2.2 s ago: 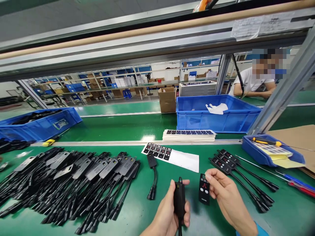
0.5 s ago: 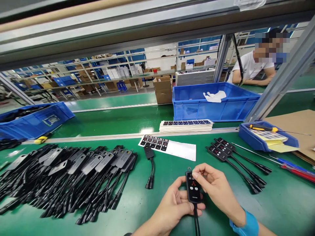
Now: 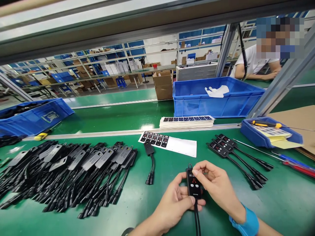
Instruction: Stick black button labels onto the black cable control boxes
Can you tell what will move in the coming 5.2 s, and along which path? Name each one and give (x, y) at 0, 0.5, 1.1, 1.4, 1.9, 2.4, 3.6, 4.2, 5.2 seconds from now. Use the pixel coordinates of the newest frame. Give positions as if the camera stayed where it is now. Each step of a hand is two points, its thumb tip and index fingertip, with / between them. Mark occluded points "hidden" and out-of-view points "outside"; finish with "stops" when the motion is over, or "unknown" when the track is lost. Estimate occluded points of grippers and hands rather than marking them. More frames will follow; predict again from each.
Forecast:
black cable control box: (193, 184) (194, 184) (189, 182) (186, 178) (186, 180) (208, 154) (213, 154) stops
black button label: (194, 184) (195, 184) (189, 182) (186, 178) (186, 179) (208, 154) (213, 154) stops
black button label: (165, 141) (165, 141) (165, 141) (165, 141) (165, 141) (165, 141) (164, 140) (177, 171) (183, 183)
left hand: (202, 198)/(193, 178) (203, 198)/(194, 178) (187, 182)/(187, 177) (182, 171)/(184, 172) (188, 174)/(185, 172) (176, 170)/(179, 161) (168, 155)/(161, 144) (166, 155)/(171, 154) (159, 151)/(152, 142)
right hand: (193, 170)/(194, 174) (193, 170)/(194, 174) (188, 172)/(187, 158) (182, 197)/(182, 158) (187, 175)/(181, 161) (212, 158)/(208, 148) (167, 133)/(166, 135) (180, 152)/(183, 158) (188, 171)/(184, 172)

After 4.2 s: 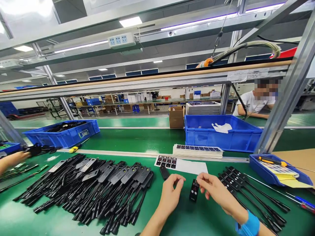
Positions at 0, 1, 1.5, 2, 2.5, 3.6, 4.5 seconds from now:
black cable control box: (164, 172) (163, 171) (186, 189) (200, 201) (206, 206) (207, 205) (204, 206)
black button label: (194, 191) (199, 203) (210, 194) (209, 201) (207, 204) (208, 204) (204, 205)
left hand: (182, 179)/(185, 179) (172, 176)/(167, 166) (199, 199)/(189, 185) (212, 213)/(204, 198) (217, 229)/(205, 200) (215, 220)/(207, 198) (201, 197)/(207, 201)
right hand: (195, 176)/(197, 184) (202, 195)/(199, 198) (212, 187)/(208, 188) (208, 190)/(205, 190) (205, 196)/(202, 195) (205, 195)/(205, 193) (202, 196)/(201, 189)

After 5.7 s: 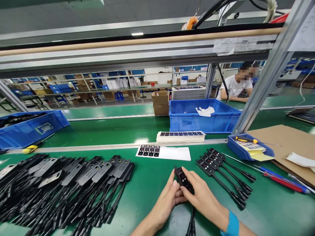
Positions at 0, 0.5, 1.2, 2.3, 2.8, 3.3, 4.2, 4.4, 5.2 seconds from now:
black cable control box: (205, 167) (205, 162) (206, 157) (210, 158) stops
black cable control box: (183, 180) (200, 171) (199, 159) (203, 160) stops
black cable control box: (128, 171) (128, 171) (128, 171) (128, 171) (133, 168) (137, 165) (182, 191) (184, 192) (185, 193)
black button label: (205, 167) (205, 162) (206, 157) (210, 158) stops
black button label: (183, 179) (199, 170) (199, 159) (203, 159) stops
black button label: (157, 151) (157, 151) (157, 151) (162, 156) (181, 162) (185, 177) (184, 189) stops
left hand: (175, 178)/(175, 169) (171, 173)/(175, 169) (178, 180)/(182, 176) (160, 173)/(156, 163) (137, 167)/(136, 161) (135, 171)/(131, 164) (189, 209)/(185, 184) (190, 211)/(187, 186) (192, 205)/(188, 187)
right hand: (184, 184)/(180, 167) (201, 175)/(196, 158) (199, 161)/(213, 148) (164, 149)/(163, 151) (188, 156)/(188, 157) (192, 168)/(192, 170) (185, 179)/(186, 182) stops

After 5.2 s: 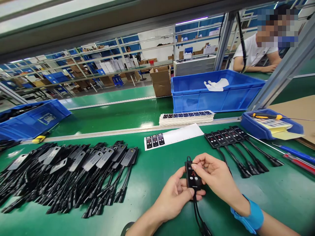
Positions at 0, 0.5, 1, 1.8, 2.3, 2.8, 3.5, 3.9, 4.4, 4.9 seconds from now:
black cable control box: (192, 176) (191, 175) (185, 172) (184, 168) (184, 162) (237, 132) hidden hidden hidden hidden
black cable control box: (128, 157) (128, 157) (128, 157) (128, 157) (128, 157) (128, 157) (128, 157) (128, 157) (141, 154) (157, 151)
black button label: (193, 176) (190, 176) (183, 173) (186, 173) (186, 169) hidden hidden hidden hidden hidden
black button label: (161, 139) (161, 139) (161, 139) (161, 139) (161, 139) (161, 139) (161, 139) (161, 141) (182, 151) (186, 161)
left hand: (201, 189)/(195, 169) (190, 175)/(194, 169) (184, 167)/(186, 163) (185, 166)/(183, 158) (178, 162)/(180, 151) (167, 155)/(159, 145) (168, 158)/(159, 146) (170, 157)/(161, 146) (131, 154)/(135, 148) (164, 153)/(160, 148)
right hand: (191, 165)/(193, 166) (189, 167)/(188, 155) (188, 170)/(182, 155) (185, 165)/(178, 154) (182, 169)/(182, 149) (237, 134)/(235, 128) (173, 133)/(172, 133) (164, 132)/(166, 135) (193, 152)/(192, 149) (195, 153)/(195, 157)

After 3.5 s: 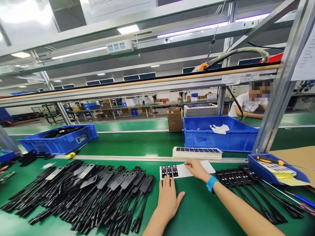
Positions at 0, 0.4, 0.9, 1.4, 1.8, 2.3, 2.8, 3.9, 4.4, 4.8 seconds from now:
black cable control box: (146, 184) (146, 184) (159, 182) (174, 179) (198, 199) (204, 203) (205, 205) (206, 206) (198, 201) (199, 203)
black button label: (175, 171) (176, 171) (197, 182) (201, 191) (205, 195) (205, 202) (206, 204) (207, 206) (198, 201) (199, 201)
left hand: (182, 191)/(173, 177) (183, 191)/(174, 177) (149, 180)/(152, 175) (180, 182)/(176, 177) (205, 211)/(198, 195) (212, 220)/(204, 200) (212, 221)/(206, 202) (215, 217)/(206, 203) (194, 193)/(199, 194) (200, 197)/(198, 195)
right hand: (186, 165)/(185, 165) (178, 163)/(179, 166) (206, 186)/(206, 183) (209, 184)/(209, 190) (209, 186)/(211, 191) (205, 191)/(207, 194) (205, 192)/(207, 196) (204, 194)/(207, 192) (197, 218)/(194, 186) (201, 199)/(195, 187)

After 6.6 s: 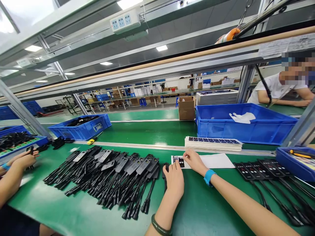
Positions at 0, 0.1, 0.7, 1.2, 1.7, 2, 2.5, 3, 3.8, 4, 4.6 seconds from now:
black cable control box: (166, 170) (166, 170) (185, 169) (218, 191) (225, 195) (226, 195) (227, 196) (223, 196) (216, 187) (224, 171) hidden
black button label: (182, 162) (183, 161) (218, 183) (228, 194) (225, 197) (225, 198) (227, 199) (221, 198) (214, 188) (222, 172) hidden
left hand: (175, 173)/(177, 161) (174, 172)/(177, 160) (187, 172)/(183, 167) (226, 209)/(216, 189) (233, 215)/(221, 196) (233, 210)/(222, 196) (236, 210)/(224, 197) (223, 199)/(220, 196) (213, 186)/(212, 183) (211, 184)/(207, 173) (211, 187)/(198, 169)
right hand: (184, 156)/(184, 159) (188, 157)/(189, 160) (227, 179)/(227, 184) (229, 180)/(232, 187) (225, 185)/(228, 192) (224, 185)/(228, 192) (224, 186)/(230, 192) (218, 193)/(217, 180) (215, 195)/(212, 175) (225, 179)/(222, 166) (238, 163)/(233, 158)

